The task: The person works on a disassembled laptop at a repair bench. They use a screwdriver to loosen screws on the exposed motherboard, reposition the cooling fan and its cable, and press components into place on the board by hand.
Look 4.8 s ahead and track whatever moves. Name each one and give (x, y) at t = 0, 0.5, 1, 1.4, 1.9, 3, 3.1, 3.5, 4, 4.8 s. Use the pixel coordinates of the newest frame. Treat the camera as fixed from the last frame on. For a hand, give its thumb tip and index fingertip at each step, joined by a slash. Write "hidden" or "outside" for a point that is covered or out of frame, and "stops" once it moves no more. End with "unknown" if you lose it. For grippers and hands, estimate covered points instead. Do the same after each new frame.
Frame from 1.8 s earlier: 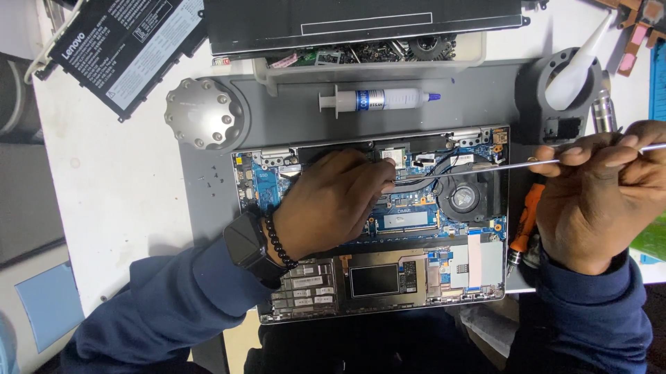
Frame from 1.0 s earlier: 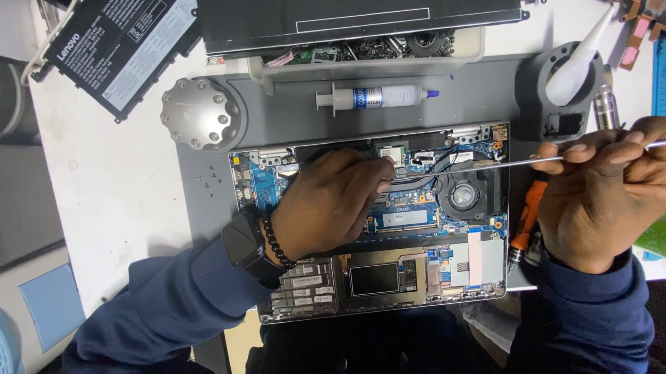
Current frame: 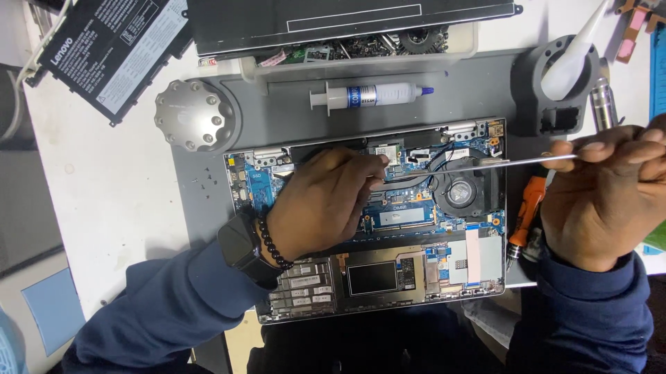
long red-handled screwdriver: (567, 157) (566, 164) (549, 160) (548, 157) (548, 158) (577, 178) (571, 181) (569, 188) (561, 157) (556, 157)
left hand: (367, 185)/(379, 166) (363, 173)/(369, 154) (356, 172)/(363, 154) (358, 171)/(364, 152) (358, 171)/(366, 154) (380, 189)/(390, 179) (374, 184)/(391, 172) (378, 186)/(386, 179) (389, 200)/(388, 182) (376, 186)/(382, 178)
right hand: (637, 131)/(637, 145) (628, 143)/(638, 145) (606, 138)/(623, 150) (604, 141)/(618, 151) (577, 132)/(612, 147) (606, 171)/(632, 153) (585, 177)/(612, 167) (586, 190)/(613, 178) (601, 134)/(614, 141) (604, 128)/(606, 152)

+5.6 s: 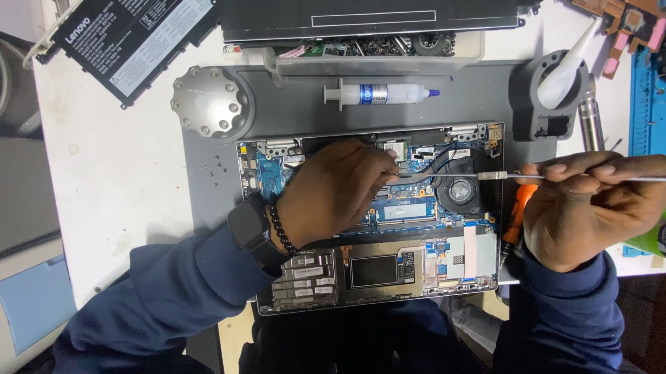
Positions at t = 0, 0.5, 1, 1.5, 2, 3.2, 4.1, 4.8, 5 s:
right hand: (587, 168)/(607, 177) (587, 174)/(610, 178) (577, 160)/(599, 174) (569, 164)/(595, 169) (571, 170)/(603, 181) (571, 166)/(604, 186) (585, 168)/(602, 186) (571, 166)/(601, 184) (570, 167)/(604, 186)

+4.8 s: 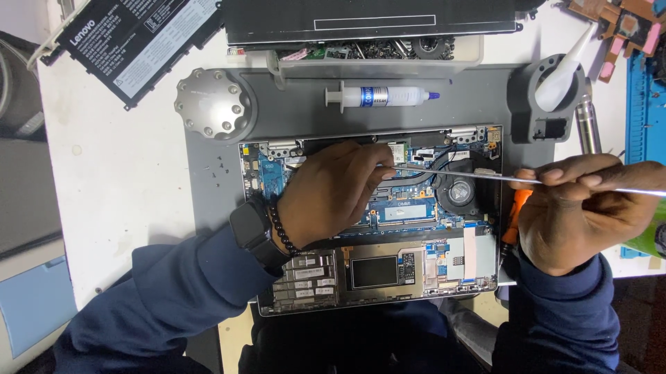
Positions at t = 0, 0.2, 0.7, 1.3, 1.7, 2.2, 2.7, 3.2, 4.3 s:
long red-handled screwdriver: (547, 183) (548, 182) (556, 187) (547, 189) (543, 185) (542, 186) (534, 182) (538, 172) (571, 168)
left hand: (385, 174)/(385, 165) (385, 173)/(385, 165) (380, 173)/(380, 162) (369, 176)/(382, 164) (373, 176)/(383, 164) (376, 178)/(384, 162) (373, 174)/(381, 163) (384, 182)/(385, 169) (387, 182)/(398, 165)
right hand: (568, 166)/(598, 184) (567, 167)/(600, 187) (599, 182)/(605, 189) (579, 184)/(600, 190) (567, 169)/(594, 187) (556, 194)/(588, 185) (555, 188)/(578, 179) (563, 172)/(581, 168) (615, 163)/(620, 165)

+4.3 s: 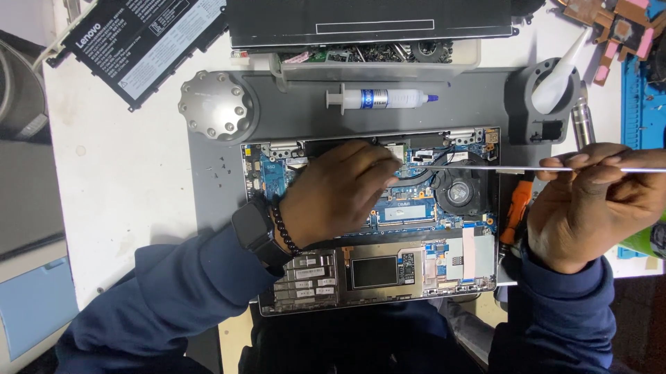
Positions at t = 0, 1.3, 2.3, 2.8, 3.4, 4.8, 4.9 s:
long red-handled screwdriver: (567, 169) outside (596, 140) (581, 134) (575, 139) (526, 118) (517, 127)
left hand: (388, 183)/(398, 166) (401, 193)/(394, 174) (400, 194)/(398, 169) (400, 194)/(399, 168) (401, 195)/(399, 170) (397, 190)/(401, 169) (397, 186)/(400, 166)
right hand: (610, 164)/(614, 166) outside (518, 138)/(516, 138) (503, 136)/(507, 135) (497, 137)/(491, 145) (451, 145)/(454, 152) (451, 150)/(460, 158)

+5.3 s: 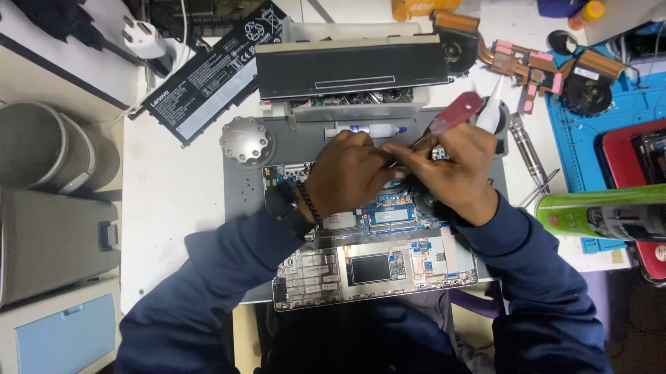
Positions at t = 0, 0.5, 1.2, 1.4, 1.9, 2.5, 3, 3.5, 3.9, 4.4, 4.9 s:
long red-handled screwdriver: (432, 132) (438, 127) (458, 142) (458, 134) (457, 148) (444, 136) (455, 152) (450, 142) (461, 154) (460, 145) (462, 136)
left hand: (395, 177)/(379, 172) (402, 169)/(394, 164) (401, 173)/(393, 167) (396, 165)/(398, 163) (393, 165)/(394, 163) (388, 164)/(408, 157) (394, 165)/(411, 160) (384, 163)/(399, 163) (390, 163)/(406, 162) (387, 159)/(400, 165) (402, 169)/(402, 161)
right hand: (390, 143)/(420, 154) (496, 136)/(498, 59) (474, 116)/(506, 146) (473, 109)/(522, 130) (496, 133)/(511, 114) (471, 144)/(474, 73) (488, 141)/(500, 126) (477, 115)/(493, 101) (522, 164)/(492, 130) (489, 145)/(475, 112) (493, 118)/(500, 70)

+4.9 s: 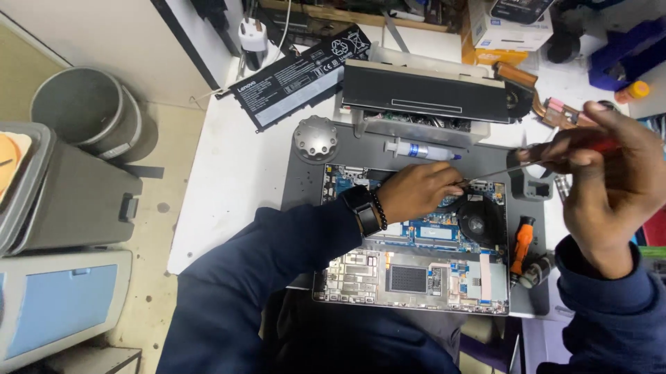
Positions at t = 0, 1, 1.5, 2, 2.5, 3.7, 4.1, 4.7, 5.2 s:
long red-handled screwdriver: (546, 160) (593, 172) (541, 180) (530, 181) (536, 178) (534, 181) (529, 181) (524, 181) (524, 182)
left hand: (455, 191)/(456, 183) (436, 197)/(455, 189) (435, 192)/(453, 187) (452, 199)/(460, 190) (442, 203)/(453, 192) (427, 204)/(454, 188) (429, 207)/(458, 191) (440, 203)/(461, 195) (446, 203)/(457, 189)
right hand: (582, 147)/(593, 110) (643, 143)/(640, 146) (570, 149)/(586, 131) (569, 150)/(581, 136) (597, 152)/(608, 143) (587, 151)/(596, 142) (582, 151)/(591, 141) (569, 152)/(578, 141) (567, 152)/(576, 141)

